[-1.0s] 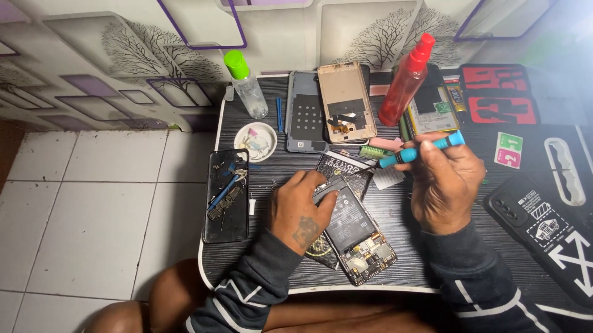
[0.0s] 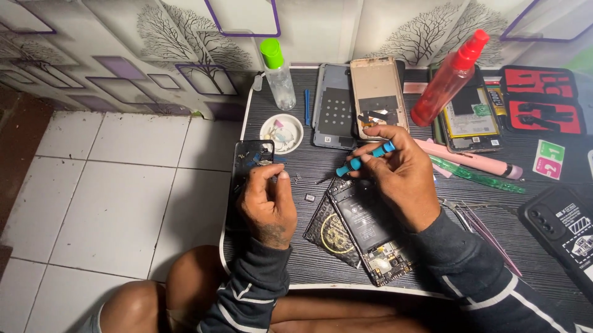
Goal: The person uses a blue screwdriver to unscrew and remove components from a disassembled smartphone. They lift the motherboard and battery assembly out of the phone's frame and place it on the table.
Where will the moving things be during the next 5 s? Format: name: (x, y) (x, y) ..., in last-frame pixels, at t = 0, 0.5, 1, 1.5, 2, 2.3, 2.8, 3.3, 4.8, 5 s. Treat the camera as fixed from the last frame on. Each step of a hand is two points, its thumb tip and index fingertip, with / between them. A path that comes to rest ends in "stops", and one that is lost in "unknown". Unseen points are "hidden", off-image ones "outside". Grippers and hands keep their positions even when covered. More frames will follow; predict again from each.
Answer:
blue screwdriver: (359, 162) (401, 148) (419, 146) (416, 146) (424, 144) (441, 148) (437, 156) (435, 158) (434, 163) (436, 164)
left hand: (281, 173)/(284, 170) (305, 172)/(311, 163) (351, 169)/(355, 167) (353, 175)/(356, 170) (345, 168)/(347, 166) (343, 164)/(349, 170) (348, 166)/(354, 173) stops
right hand: (363, 157)/(368, 132) (407, 138)/(421, 111) (428, 135)/(440, 107) (424, 135)/(436, 108) (434, 132)/(450, 106) (455, 139)/(482, 108) (450, 151)/(477, 117) (449, 153)/(475, 120) (431, 160)/(485, 120) (431, 161)/(490, 120)

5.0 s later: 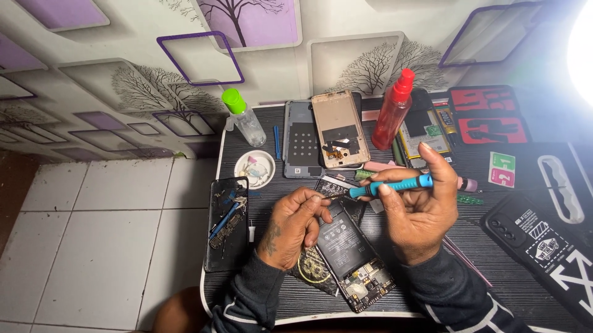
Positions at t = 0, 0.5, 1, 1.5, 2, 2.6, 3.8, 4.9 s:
blue screwdriver: (385, 188) (386, 188) (387, 188) (389, 188) (389, 188) (393, 182) (369, 186) (370, 185)
left hand: (317, 197)/(325, 201) (317, 198)/(327, 201) (319, 198)/(326, 203) (321, 201)/(328, 208) (321, 200)/(330, 204) (329, 213)/(328, 204) (331, 222)/(332, 215) (331, 222)/(333, 214)
right hand: (382, 185)/(424, 144) (384, 186)/(427, 144) (384, 184)/(426, 143) (385, 184)/(431, 141) (387, 181)/(432, 141) (390, 175)/(427, 138) (363, 179)/(384, 140) (361, 179)/(380, 142)

